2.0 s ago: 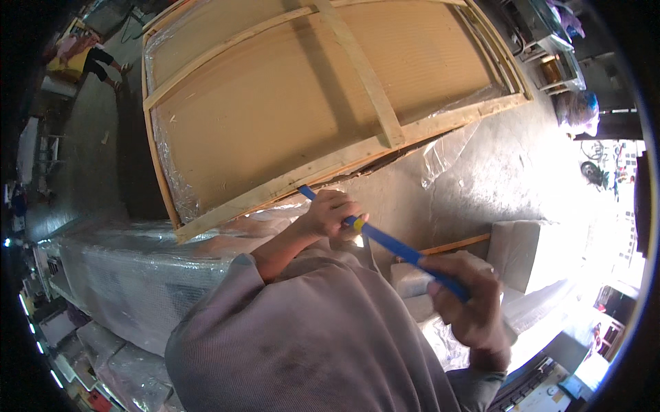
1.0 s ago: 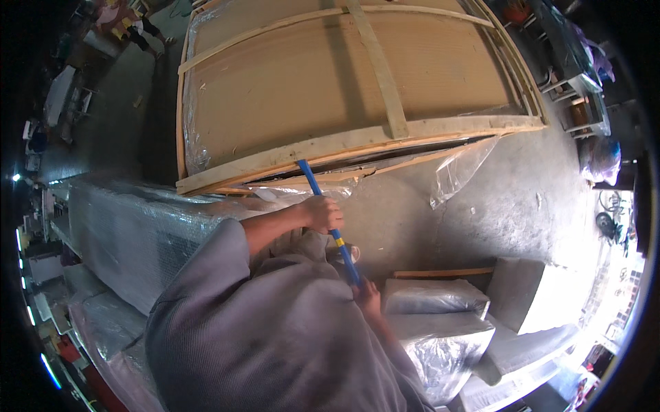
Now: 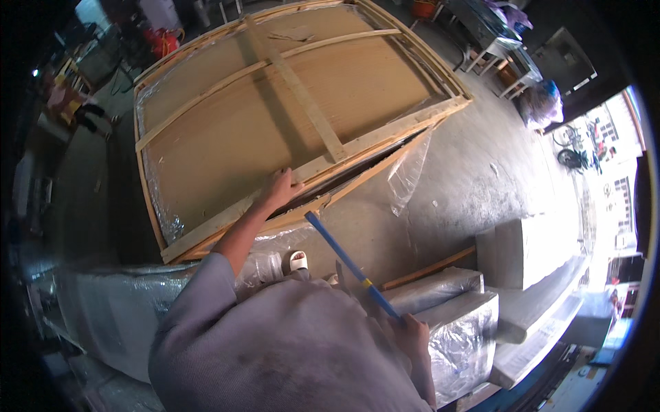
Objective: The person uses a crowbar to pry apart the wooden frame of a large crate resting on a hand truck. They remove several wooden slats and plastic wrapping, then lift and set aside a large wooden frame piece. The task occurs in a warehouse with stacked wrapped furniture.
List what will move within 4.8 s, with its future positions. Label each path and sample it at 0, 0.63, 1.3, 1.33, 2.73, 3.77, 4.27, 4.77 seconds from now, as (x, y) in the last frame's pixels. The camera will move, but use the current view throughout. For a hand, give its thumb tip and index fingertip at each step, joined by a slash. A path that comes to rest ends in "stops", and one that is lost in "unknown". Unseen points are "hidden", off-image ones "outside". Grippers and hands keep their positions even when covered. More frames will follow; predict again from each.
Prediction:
blue crowbar: (359, 274) (413, 267) (458, 290) (460, 296) hidden hidden hidden (454, 354)
wooden slat frame: (276, 59) (299, 57) (344, 23) (343, 23) (278, 45) (272, 59) (278, 2) outside
left hand: (303, 186)/(289, 174) (260, 95)/(247, 88) (247, 143)/(239, 134) (247, 143)/(239, 134) (269, 163)/(258, 153) (299, 195)/(283, 183) (281, 169)/(276, 161) (321, 66)/(314, 61)
right hand: (389, 319)/(398, 324) (419, 309)/(413, 322) (443, 318)/(433, 323) (443, 322)/(434, 327) (487, 278)/(485, 280) (306, 57)/(303, 49) outside (534, 25)/(548, 22)

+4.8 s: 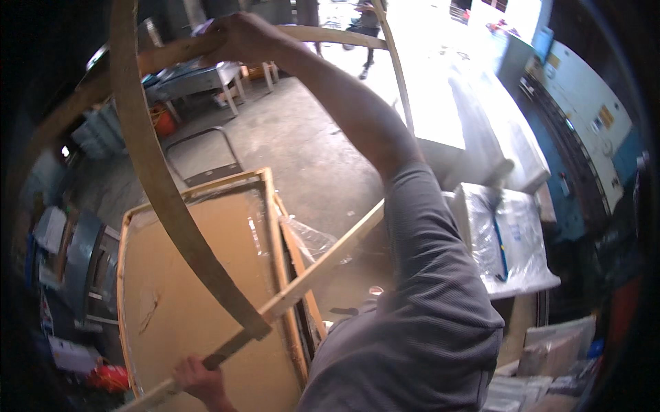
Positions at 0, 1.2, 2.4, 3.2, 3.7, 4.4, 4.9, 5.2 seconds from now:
wooden slat frame: (129, 70) (547, 262) (535, 243) (462, 223) (466, 212) (468, 207) stops
torn cardboard side panel: (301, 278) (324, 273) (316, 244) hidden hidden hidden (332, 233) (322, 261)
left hand: (203, 354)/(198, 361) (360, 295)/(353, 286) (358, 248)/(351, 243) (330, 192)/(327, 189) (330, 199)/(328, 199) (348, 195)/(347, 197) (359, 248)/(358, 248) (359, 292)/(353, 293)
right hand: (205, 66)/(208, 36) (619, 144)/(624, 161) (508, 242)/(504, 256) (443, 232)/(444, 240) (448, 221)/(450, 233) (416, 271)/(414, 276) (498, 246)/(505, 251) (494, 257)/(497, 260)

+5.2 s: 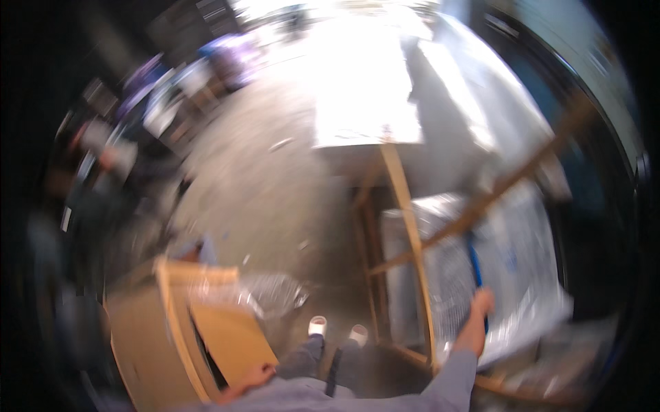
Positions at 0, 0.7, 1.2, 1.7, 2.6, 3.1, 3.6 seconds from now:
blue crowbar: (477, 273) (504, 271) (454, 374) (328, 324) (160, 192) (132, 208) (116, 216)
torn cardboard side panel: (233, 340) (212, 348) (182, 347) (208, 318) (130, 298) stops
left hand: (275, 369)/(273, 367) (261, 372)/(258, 368) (194, 310)/(189, 304) (216, 295)/(225, 308) (172, 197)/(168, 203) (139, 220)/(137, 223) (135, 239)/(137, 236)
right hand: (477, 291)/(483, 291) (494, 268)/(496, 272) (461, 338)/(455, 343) (368, 306)/(375, 312) (159, 181)/(155, 181) (94, 159)/(89, 159) (90, 182)/(93, 192)

